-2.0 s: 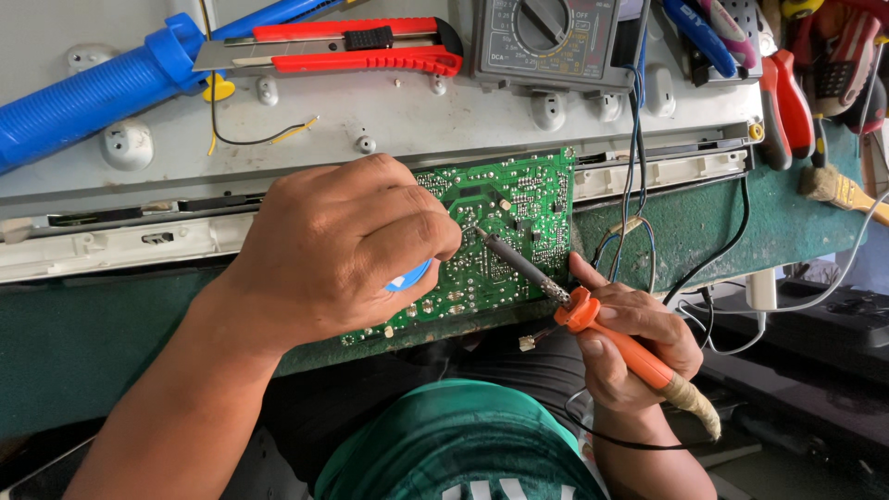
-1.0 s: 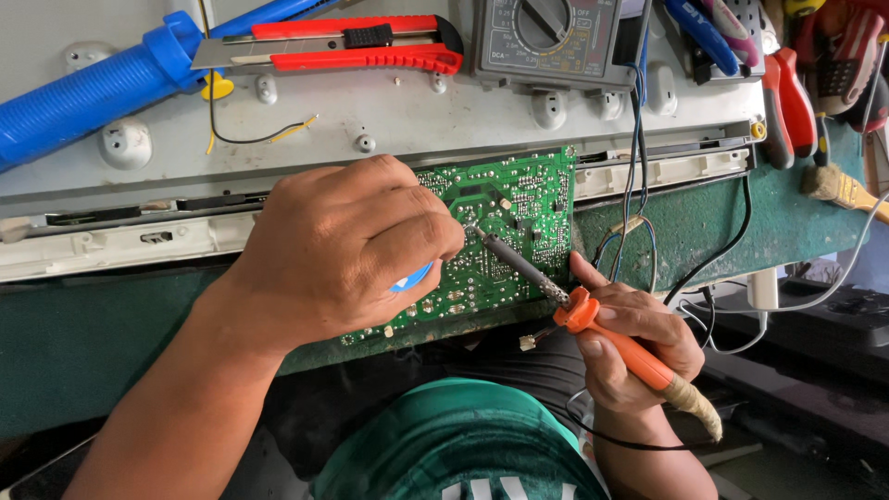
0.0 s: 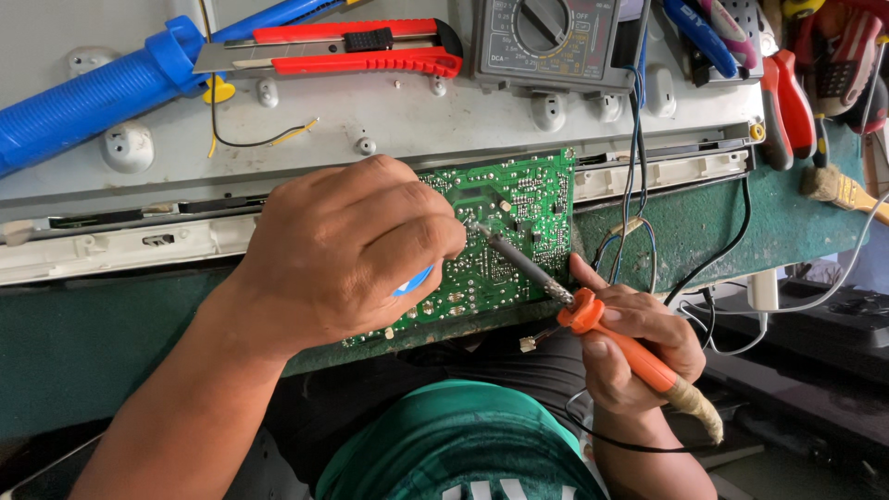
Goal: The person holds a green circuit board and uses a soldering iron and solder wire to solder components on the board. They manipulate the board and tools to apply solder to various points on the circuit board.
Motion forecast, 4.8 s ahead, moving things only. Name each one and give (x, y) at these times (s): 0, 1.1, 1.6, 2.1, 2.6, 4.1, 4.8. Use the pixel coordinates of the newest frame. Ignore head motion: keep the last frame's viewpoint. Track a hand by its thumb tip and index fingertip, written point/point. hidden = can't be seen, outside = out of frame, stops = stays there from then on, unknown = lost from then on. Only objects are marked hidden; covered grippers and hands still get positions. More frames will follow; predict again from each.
orange soldering iron: (583, 311) (586, 314) (580, 313) (588, 315) (586, 312) (573, 308) (603, 328)
blue spool of solder wire: (413, 281) (415, 282) (418, 284) (417, 283) (416, 283) (433, 340) (398, 267)
left hand: (440, 216)/(444, 251) (439, 229)/(444, 254) (438, 221)/(444, 256) (434, 219)/(444, 257) (437, 223)/(448, 255) (493, 366)/(476, 341) (431, 262)/(429, 262)
right hand: (602, 343)/(611, 329) (606, 344)/(616, 331) (598, 342)/(606, 330) (606, 346)/(613, 332) (604, 340)/(615, 330) (520, 353)/(578, 363) (630, 375)/(641, 349)

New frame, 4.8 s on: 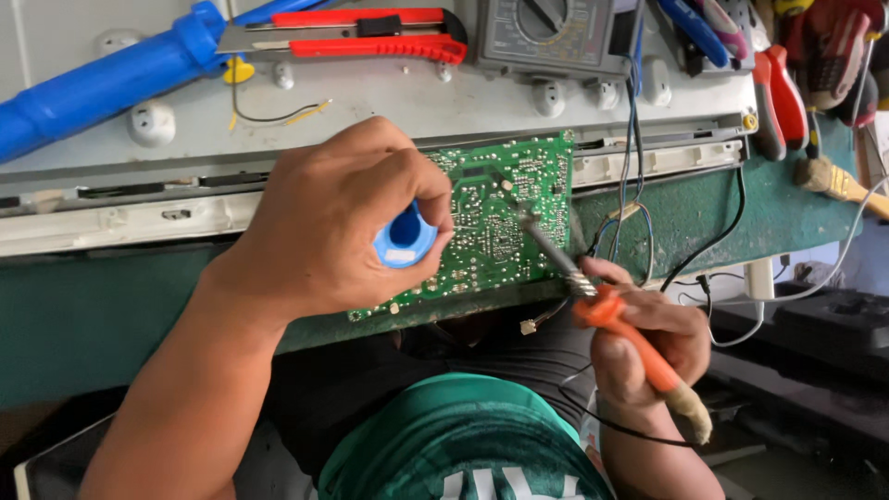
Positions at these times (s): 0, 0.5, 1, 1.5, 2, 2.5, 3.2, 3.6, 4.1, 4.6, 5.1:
orange soldering iron: (600, 306) (578, 308) stops
blue spool of solder wire: (404, 237) (412, 241) (413, 240) (414, 242) (415, 243) (417, 245) (419, 247) (421, 250) (424, 255) stops
left hand: (435, 235)/(434, 229) (431, 228)/(440, 224) (430, 224)/(440, 225) (430, 223)/(440, 226) (431, 219)/(442, 226) (431, 218)/(444, 228) (437, 217)/(447, 226) stops
right hand: (625, 349)/(636, 325) (600, 338)/(606, 327) (597, 337)/(604, 326) (598, 336)/(605, 325) (597, 337)/(603, 326) (600, 337)/(606, 325) (597, 337)/(603, 326) (607, 340)/(614, 327) (599, 336)/(605, 325) stops

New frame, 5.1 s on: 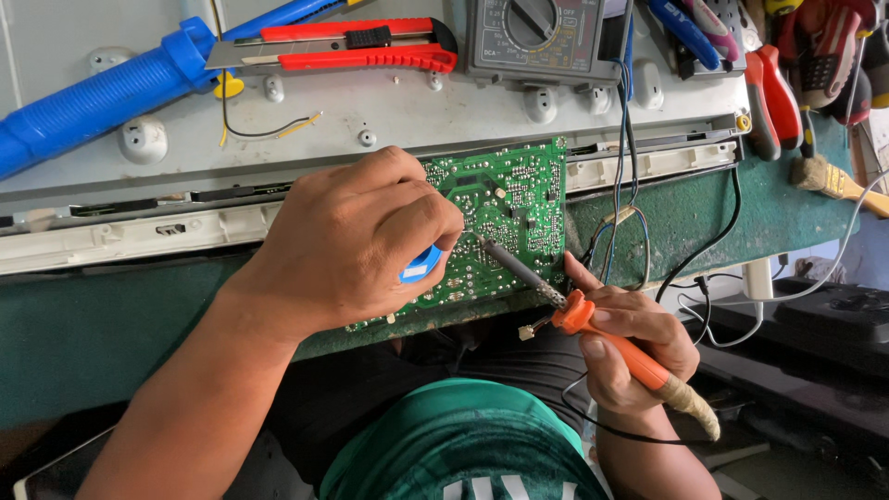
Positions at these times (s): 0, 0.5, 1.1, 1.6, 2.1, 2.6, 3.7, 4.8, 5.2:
orange soldering iron: (575, 312) (579, 312) (575, 310) (575, 310) (586, 313) (554, 401) (567, 441) (622, 391) (636, 355)
blue spool of solder wire: (420, 264) (417, 264) (416, 261) (415, 260) (410, 258) (276, 171) (234, 303) stops
left hand: (426, 219)/(436, 244) (427, 221)/(436, 245) (425, 217)/(434, 241) (423, 218)/(433, 241) (432, 216)/(435, 240) (360, 166)/(279, 175) (285, 147)/(295, 128) (447, 253)/(453, 263) (446, 236)/(443, 248)
right hand: (596, 342)/(602, 330) (600, 343)/(606, 330) (599, 339)/(603, 328) (599, 339)/(604, 327) (614, 348)/(615, 331) (574, 436)/(576, 420) (590, 464)/(589, 449) (654, 422)/(655, 407) (672, 388)/(671, 372)

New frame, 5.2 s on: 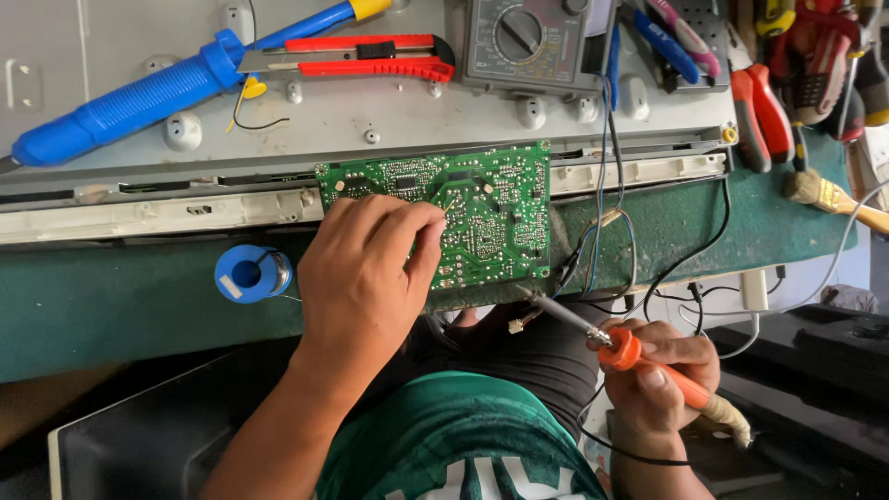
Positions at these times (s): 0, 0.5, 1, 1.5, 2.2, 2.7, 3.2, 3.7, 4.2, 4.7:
orange soldering iron: (620, 349) (600, 301) (581, 270) (568, 271) (563, 271) (565, 271) (563, 271) (573, 273) (580, 277) (561, 382)
left hand: (437, 221)/(435, 231) (435, 215)/(434, 225) (430, 202)/(429, 221) stops
right hand: (651, 380)/(652, 366) (627, 331)/(634, 320) (602, 293)/(613, 289) (586, 297)/(597, 292) (581, 296)/(592, 291) (580, 295)/(591, 289) (580, 296)/(591, 290) (589, 295)/(604, 292) (602, 300)/(614, 296) (595, 414)/(593, 398)

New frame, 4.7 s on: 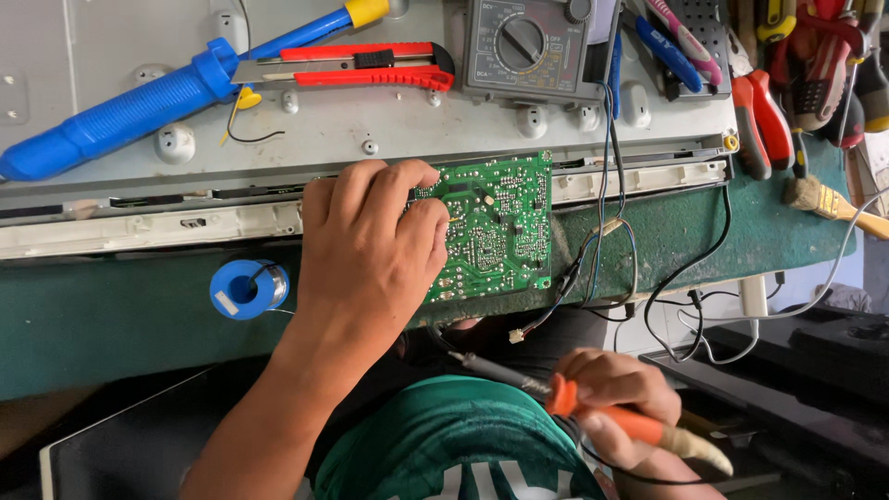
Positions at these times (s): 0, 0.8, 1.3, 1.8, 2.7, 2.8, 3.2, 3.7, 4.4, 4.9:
orange soldering iron: (563, 396) (577, 432) (572, 413) (566, 417) (659, 293) (640, 285) (617, 314) (699, 176) (633, 256) (541, 245)
green circuit board: (444, 233) (444, 233) (444, 233) (444, 233) (449, 241) (449, 244) (448, 242) (485, 268) (458, 257) (459, 260)
left hand: (431, 214)/(428, 235) (433, 233)/(426, 247) (487, 273)/(458, 251) (467, 255)/(470, 246) (463, 238)/(477, 224) (450, 215)/(467, 186) (402, 182)/(416, 178) (407, 316)/(398, 273) (454, 279)/(452, 268) (453, 270)/(464, 274)
right hand: (597, 429)/(595, 412) (606, 464)/(602, 445) (594, 439)/(594, 430) (587, 438)/(587, 431) (613, 328)/(645, 343) (588, 327)/(625, 329) (578, 369)/(624, 366) (648, 260)/(700, 231) (597, 307)/(635, 303) (507, 291)/(520, 297)

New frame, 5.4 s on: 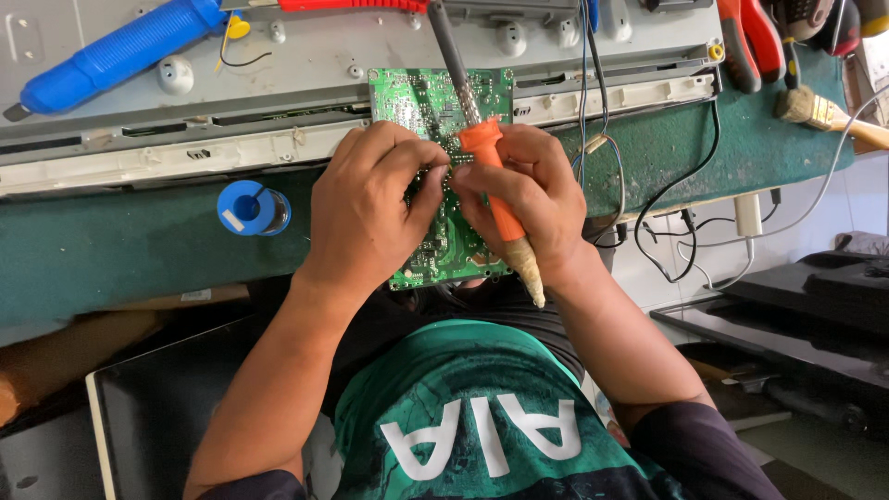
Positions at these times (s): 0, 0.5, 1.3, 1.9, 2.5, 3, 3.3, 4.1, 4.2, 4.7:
orange soldering iron: (482, 137) (509, 117) (616, 176) (587, 233) (508, 113) (519, 117) (601, 192) (562, 258) (557, 257) (544, 245)
left hand: (439, 170)/(439, 172) (440, 166)/(439, 170) (437, 165)/(434, 169) (428, 169)/(428, 173) (434, 180)/(439, 166) (435, 172)/(438, 167) (440, 166)/(437, 168) (429, 165)/(431, 177) (429, 165)/(422, 180) (423, 169)/(419, 183)
right hand: (466, 187)/(467, 176) (468, 176)/(493, 162) (583, 239)/(605, 217) (609, 269)/(617, 254) (459, 184)/(489, 156) (466, 189)/(499, 158) (620, 258)/(623, 219) (594, 294)/(595, 274) (588, 296)/(591, 273) (559, 271)/(574, 262)

